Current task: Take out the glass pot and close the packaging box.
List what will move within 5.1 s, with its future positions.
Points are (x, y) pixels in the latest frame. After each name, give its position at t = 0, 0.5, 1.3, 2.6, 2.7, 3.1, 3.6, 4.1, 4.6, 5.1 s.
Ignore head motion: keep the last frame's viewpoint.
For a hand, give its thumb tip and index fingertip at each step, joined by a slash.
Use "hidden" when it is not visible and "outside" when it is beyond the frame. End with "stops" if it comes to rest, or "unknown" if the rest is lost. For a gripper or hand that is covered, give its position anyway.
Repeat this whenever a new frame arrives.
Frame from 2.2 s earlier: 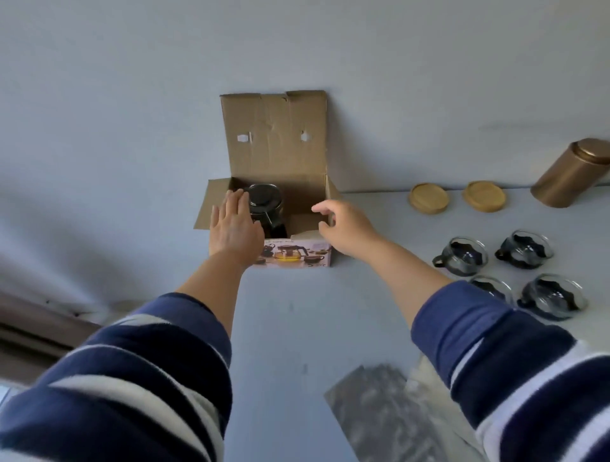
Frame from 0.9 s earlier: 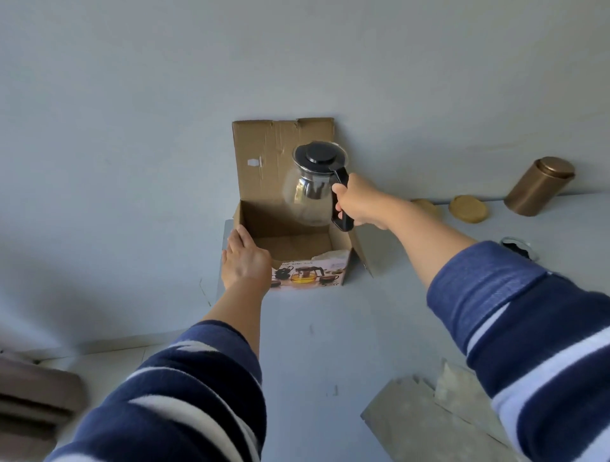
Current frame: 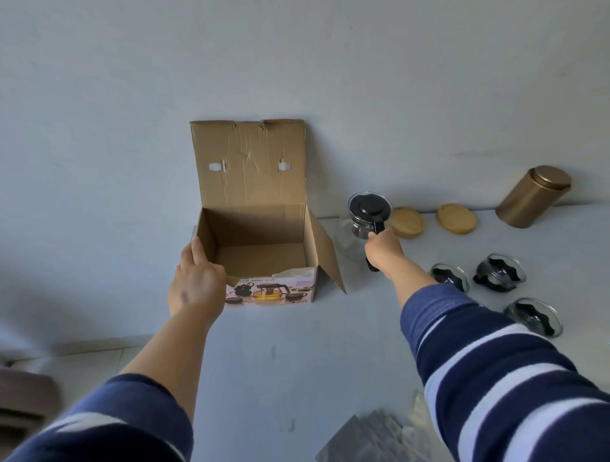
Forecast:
red cardboard packaging box: (259, 251) (261, 252) (248, 254) (255, 245) (257, 245) (256, 245) (251, 248) (252, 249) (253, 245) (252, 227)
left hand: (206, 265)/(195, 237) (207, 263)/(194, 236) (176, 272)/(147, 256) (209, 254)/(194, 236) (209, 254)/(193, 236) (209, 255)/(195, 237) (191, 264)/(176, 242) (181, 257)/(186, 243) (187, 257)/(189, 247) (190, 231)/(193, 224)
right hand: (371, 236)/(380, 236) (374, 228)/(396, 228) (329, 276)/(336, 277) (300, 202)/(298, 190) (293, 190)/(306, 174) (296, 194)/(298, 176) (296, 253)/(289, 229) (304, 248)/(295, 235) (296, 251)/(293, 242) (294, 228)/(290, 225)

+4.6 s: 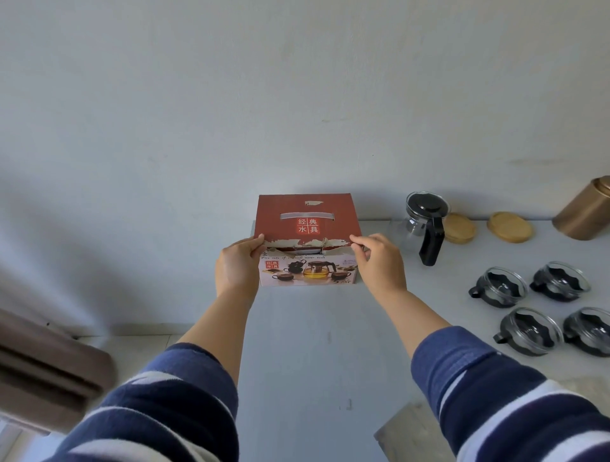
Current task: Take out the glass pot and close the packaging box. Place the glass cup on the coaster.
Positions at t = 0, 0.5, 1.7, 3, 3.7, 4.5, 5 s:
red cardboard packaging box: (308, 239) (306, 223) (297, 220) stops
round wooden coaster: (459, 227) (459, 227) (459, 227) (464, 258) (486, 258) stops
glass cup with black handle: (530, 331) (530, 331) (530, 331) (530, 331) (530, 331) (525, 331) (541, 295)
left hand: (259, 243)/(259, 235) (259, 221)/(260, 216) (441, 304)/(433, 284) stops
right hand: (356, 244)/(352, 236) (352, 223)/(347, 221) (502, 249)/(486, 242) (488, 248)/(479, 247) (508, 253)/(506, 243) (507, 342)/(540, 327) (524, 309)/(547, 292)

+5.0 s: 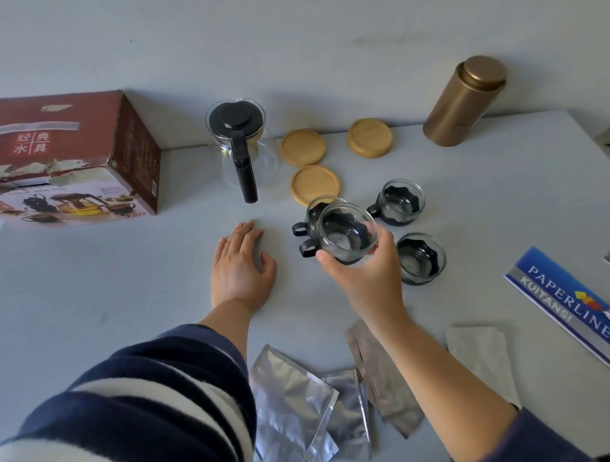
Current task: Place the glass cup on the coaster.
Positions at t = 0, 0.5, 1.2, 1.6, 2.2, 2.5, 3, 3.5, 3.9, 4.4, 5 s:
round wooden coaster: (370, 136) (370, 136) (370, 136) (370, 136) (370, 136) (370, 136) (370, 136) (370, 136) (370, 136) (372, 140) (377, 152)
glass cup with black handle: (346, 231) (317, 127) (307, 133) stops
glass cup with black handle: (323, 211) (323, 211) (323, 211) (323, 211) (329, 218) (327, 192) (320, 174) stops
left hand: (263, 253)/(257, 229) (263, 253)/(259, 229) (264, 253)/(259, 230) (264, 253)/(259, 230) (263, 253)/(257, 230) (265, 252)/(258, 229) (264, 252)/(258, 229) (264, 250)/(259, 232) (353, 240)/(353, 215) (356, 244)/(351, 226) (356, 244)/(352, 225)
right hand: (319, 253)/(356, 225) (294, 138)/(331, 126) (288, 135)/(338, 111) (303, 185)/(339, 149) (306, 231)/(343, 207) (305, 205)/(340, 180) (299, 185)/(335, 163) (342, 163)/(352, 141) (403, 158)/(400, 159) (383, 141)/(386, 142) (397, 147)/(394, 145)

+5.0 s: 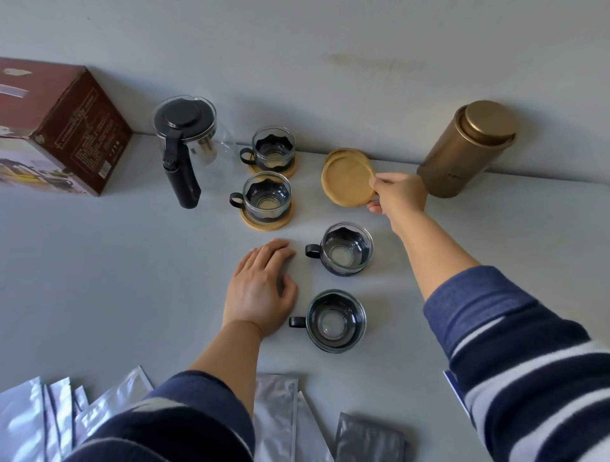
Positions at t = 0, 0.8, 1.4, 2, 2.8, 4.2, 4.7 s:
round wooden coaster: (348, 181) (347, 219) stops
glass cup with black handle: (335, 321) (335, 321) (338, 322) (360, 165) (349, 155) stops
glass cup with black handle: (346, 249) (346, 249) (346, 249) (346, 249) (346, 249) (353, 206) (349, 200)
right hand: (373, 180)/(370, 178) (370, 243)/(380, 236) (309, 339)/(356, 306) (333, 177)/(373, 159) (345, 174)/(368, 159) (326, 229)/(379, 193) (360, 240)/(389, 206)

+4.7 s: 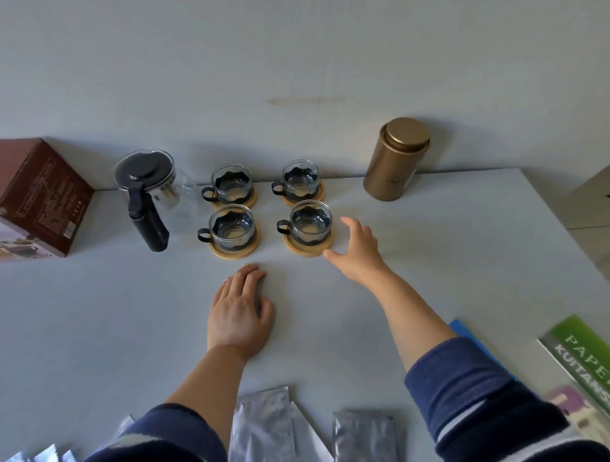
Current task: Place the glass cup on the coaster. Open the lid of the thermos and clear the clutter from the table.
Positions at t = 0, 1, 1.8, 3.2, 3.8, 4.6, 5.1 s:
bronze thermos lid: (406, 134) (394, 134) (426, 186) (401, 235) stops
bunch of silver foil packets: (267, 429) (267, 429) (267, 429) (267, 429) (209, 447) (187, 434) (195, 420)
left hand: (265, 298)/(261, 275) (413, 165)/(384, 136) (410, 168)/(383, 138) (263, 305)/(248, 275) outside/(176, 440) outside/(18, 452) outside
right hand: (323, 251)/(344, 217) (385, 133)/(390, 118) (419, 186)/(427, 174) (352, 338)/(344, 291) outside/(401, 438) (277, 446)/(311, 427) outside/(251, 421)

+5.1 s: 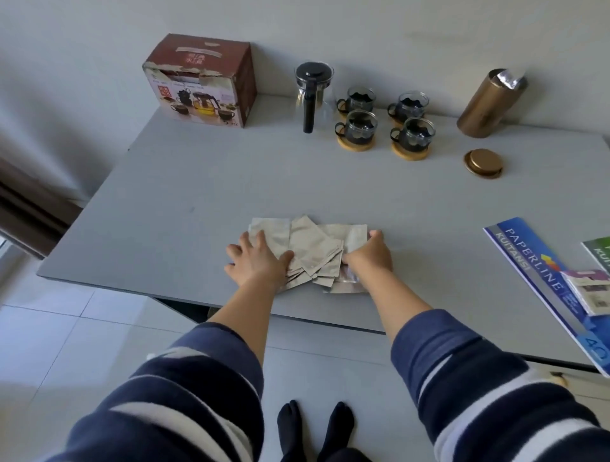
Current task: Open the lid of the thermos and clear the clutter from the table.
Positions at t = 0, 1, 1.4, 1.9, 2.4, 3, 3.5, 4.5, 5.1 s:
bunch of silver foil packets: (309, 252) (291, 247) (337, 232) (529, 306) outside outside stops
blue Paperline receipt book: (551, 286) (551, 286) (551, 286) (551, 286) (551, 286) (551, 286) (551, 286) (597, 289) outside
green Paperline receipt book: (600, 251) (600, 251) (600, 251) (600, 251) (600, 251) (600, 251) (600, 251) outside outside
small purple and white package: (590, 291) (590, 291) (590, 291) (590, 291) (590, 291) (590, 291) (607, 293) (605, 270) outside
left hand: (289, 248)/(259, 231) (275, 257)/(263, 243) (324, 240)/(301, 240) (584, 325)/(552, 308) outside outside outside (534, 264)/(499, 226) (518, 233)/(521, 234)
right hand: (348, 254)/(365, 237) (290, 257)/(293, 250) (339, 253)/(346, 248) outside outside outside outside outside outside

